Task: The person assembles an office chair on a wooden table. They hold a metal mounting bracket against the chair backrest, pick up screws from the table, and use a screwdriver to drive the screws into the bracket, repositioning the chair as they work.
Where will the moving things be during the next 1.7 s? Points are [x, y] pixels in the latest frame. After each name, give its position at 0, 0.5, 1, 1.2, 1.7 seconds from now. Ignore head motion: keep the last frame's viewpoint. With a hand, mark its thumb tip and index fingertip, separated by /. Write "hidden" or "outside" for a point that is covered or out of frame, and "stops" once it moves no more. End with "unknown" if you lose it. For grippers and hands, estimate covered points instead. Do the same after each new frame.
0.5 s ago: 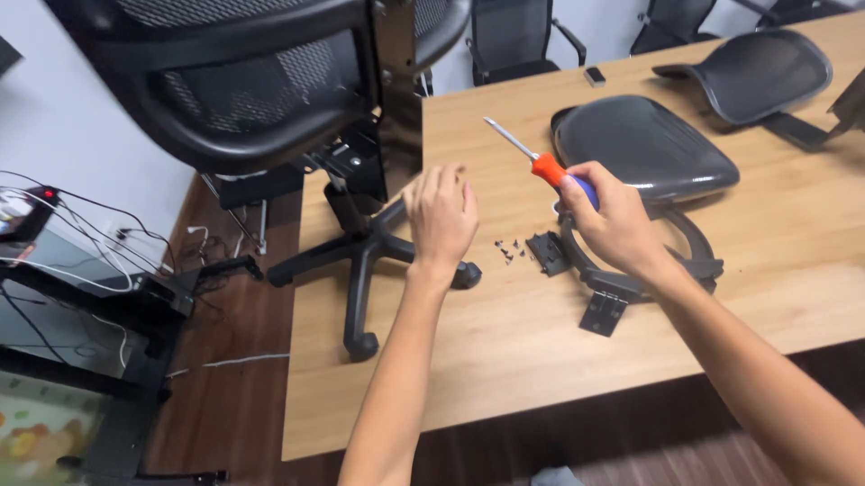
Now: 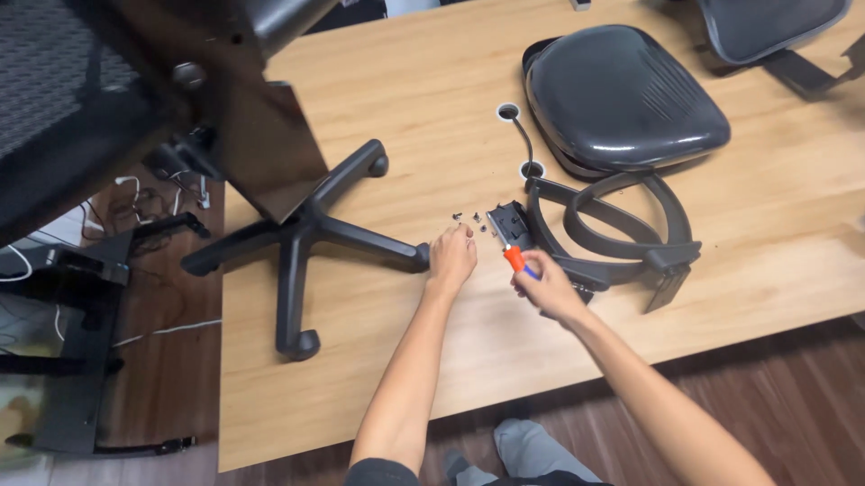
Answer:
screwdriver with orange and blue handle: [514, 257] [499, 288] [503, 243] [504, 221] [485, 231]
small black screw: hidden hidden [466, 199] [453, 182] [411, 186]
left hand: [472, 240]/[470, 235] [481, 241]/[477, 233] [461, 197]/[464, 195] [445, 182]/[455, 176] [399, 184]/[417, 174]
right hand: [515, 274]/[517, 261] [498, 300]/[499, 292] [499, 254]/[498, 252] [505, 235]/[505, 219] [484, 255]/[487, 209]

